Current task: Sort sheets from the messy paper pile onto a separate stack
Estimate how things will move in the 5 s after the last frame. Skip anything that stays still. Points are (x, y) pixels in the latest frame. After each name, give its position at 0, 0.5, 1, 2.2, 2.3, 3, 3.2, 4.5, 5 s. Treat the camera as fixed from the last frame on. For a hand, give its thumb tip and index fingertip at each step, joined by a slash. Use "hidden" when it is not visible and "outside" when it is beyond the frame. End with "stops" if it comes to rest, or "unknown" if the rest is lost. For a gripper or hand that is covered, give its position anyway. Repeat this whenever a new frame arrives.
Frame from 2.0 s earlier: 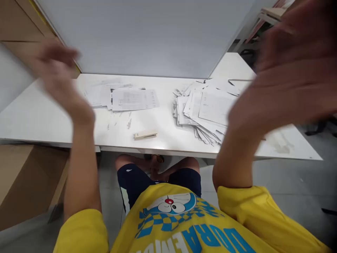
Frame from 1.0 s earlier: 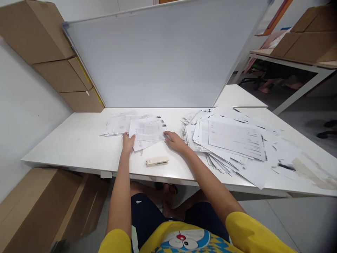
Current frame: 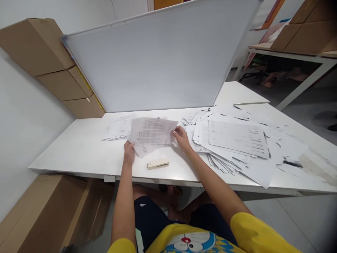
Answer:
printed sheets with table: (153, 133) (153, 143) (172, 134) (194, 169) (194, 169) (207, 149) (223, 125) stops
white sheets with handwriting and dark corner marks: hidden (151, 126) (151, 126) (151, 126) (151, 126) (151, 126) (151, 126) (154, 129) (149, 135)
left hand: (135, 142)/(136, 137) (136, 143)/(137, 138) (139, 143)/(130, 132) (173, 147)/(172, 144) (174, 148)/(173, 144) (173, 148)/(171, 141) (173, 148)/(171, 143) (172, 154)/(170, 154) (172, 153)/(169, 153)
right hand: (171, 132)/(172, 130) (171, 136)/(171, 132) (190, 141)/(188, 137) (218, 174)/(215, 173) (217, 174)/(213, 171) (230, 153)/(227, 150) (243, 129)/(244, 124) (144, 145)/(147, 137) (150, 132)/(148, 132)

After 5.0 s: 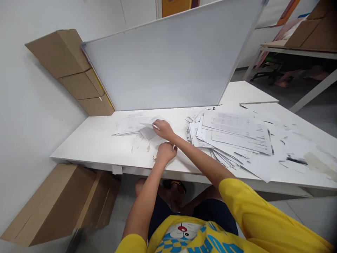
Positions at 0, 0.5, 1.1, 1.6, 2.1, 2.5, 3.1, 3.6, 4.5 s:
white sheets with handwriting and dark corner marks: (155, 131) (187, 151) (208, 157) (209, 148) (208, 151) (207, 154) (207, 148) (204, 158) (199, 164)
cream stapler: hidden (158, 153) (158, 153) (158, 153) (158, 153) (158, 153) (158, 153) (158, 153) (165, 154)
right hand: (156, 126)/(154, 127) (215, 147)/(215, 144) (232, 164)/(232, 161) (245, 160)/(248, 156) (231, 164)/(229, 159) (234, 160)/(230, 155) (234, 156)/(231, 152) (228, 160)/(223, 156) (222, 166)/(220, 162)

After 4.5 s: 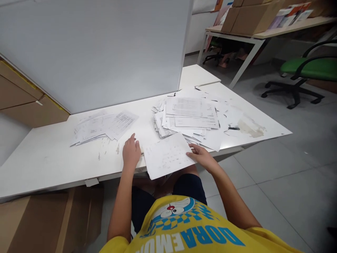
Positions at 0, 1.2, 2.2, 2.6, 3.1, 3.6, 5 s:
white sheets with handwriting and dark corner marks: (168, 155) (190, 123) (181, 118) stops
printed sheets with dense rows: (122, 124) (122, 124) (116, 129) (119, 126) (121, 129) (118, 126) (167, 156)
left hand: (137, 142)/(135, 135) (117, 138)/(110, 134) (106, 138)/(103, 133) (104, 135)/(101, 133) (106, 132)/(104, 131) (107, 135)/(107, 133) (140, 143)/(136, 138)
right hand: (185, 153)/(184, 148) (204, 133)/(207, 132) (127, 135)/(130, 126) (130, 132)/(134, 124) (129, 132)/(131, 125) (130, 127)/(133, 118) (182, 151)/(179, 148)

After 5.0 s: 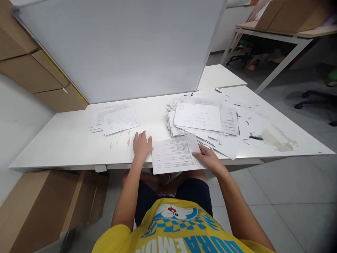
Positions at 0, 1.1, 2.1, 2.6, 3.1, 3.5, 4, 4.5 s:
printed sheets with dense rows: (176, 154) (200, 118) stops
white sheets with faint writing: (120, 121) (120, 121) (122, 121) (120, 121) (116, 125) (122, 125) (127, 123) (133, 123)
left hand: (150, 138)/(147, 132) (148, 138)/(147, 132) (111, 129)/(106, 129) (107, 128)/(107, 130) (107, 130)/(100, 130) (115, 131)/(109, 129) (118, 131)/(113, 128) (120, 125)/(111, 122)
right hand: (193, 152)/(190, 148) (217, 119)/(220, 113) (188, 144)/(186, 137) (187, 144)/(184, 137) (187, 143)/(183, 137) (168, 138)/(164, 135) (150, 131)/(150, 127) (151, 131)/(149, 126)

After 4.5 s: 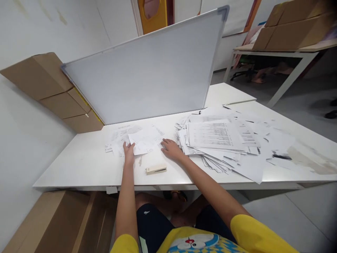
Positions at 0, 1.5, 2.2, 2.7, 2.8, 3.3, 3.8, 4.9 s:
white sheets with faint writing: (146, 141) (187, 158) (191, 171) (188, 172) (187, 173) (187, 173) (213, 136) (216, 140)
left hand: (133, 143)/(125, 140) (146, 153)/(148, 149) (162, 154)/(161, 152) (162, 154)/(162, 152) (162, 155)/(162, 152) (164, 156)/(164, 152) (152, 154)/(148, 149) (137, 144)/(135, 140)
right hand: (163, 149)/(161, 144) (206, 162)/(204, 164) (210, 172)/(208, 175) (209, 174)/(208, 176) (206, 174)/(206, 176) (206, 173)/(203, 174) (237, 139)/(247, 128) (158, 143)/(155, 139)

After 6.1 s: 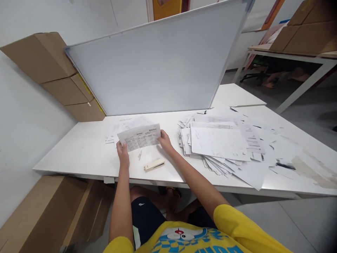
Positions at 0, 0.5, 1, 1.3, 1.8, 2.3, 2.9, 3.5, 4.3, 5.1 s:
printed forms with bold logo: (140, 138) (139, 138) (140, 138) (140, 137) (160, 133) (187, 167) (188, 169) (192, 171) (192, 168) (187, 169)
cream stapler: (154, 165) (154, 165) (154, 165) (154, 165) (154, 165) (155, 162) (156, 158) (157, 159) (158, 159) hidden
left hand: (125, 143)/(123, 140) (125, 143)/(122, 140) (124, 143)/(118, 139) (126, 143)/(122, 140) (129, 144)/(127, 140) (162, 148)/(161, 148) (160, 147)/(161, 149) (160, 148)/(161, 147) (161, 148)/(161, 147) (162, 150)/(162, 148)
right hand: (158, 140)/(156, 134) (157, 140)/(156, 134) (159, 139)/(157, 135) (158, 138)/(157, 136) (179, 140)/(175, 137) (207, 170)/(201, 166) (211, 174)/(203, 170) (214, 177)/(206, 171) (214, 173)/(207, 167) (208, 174)/(200, 168)

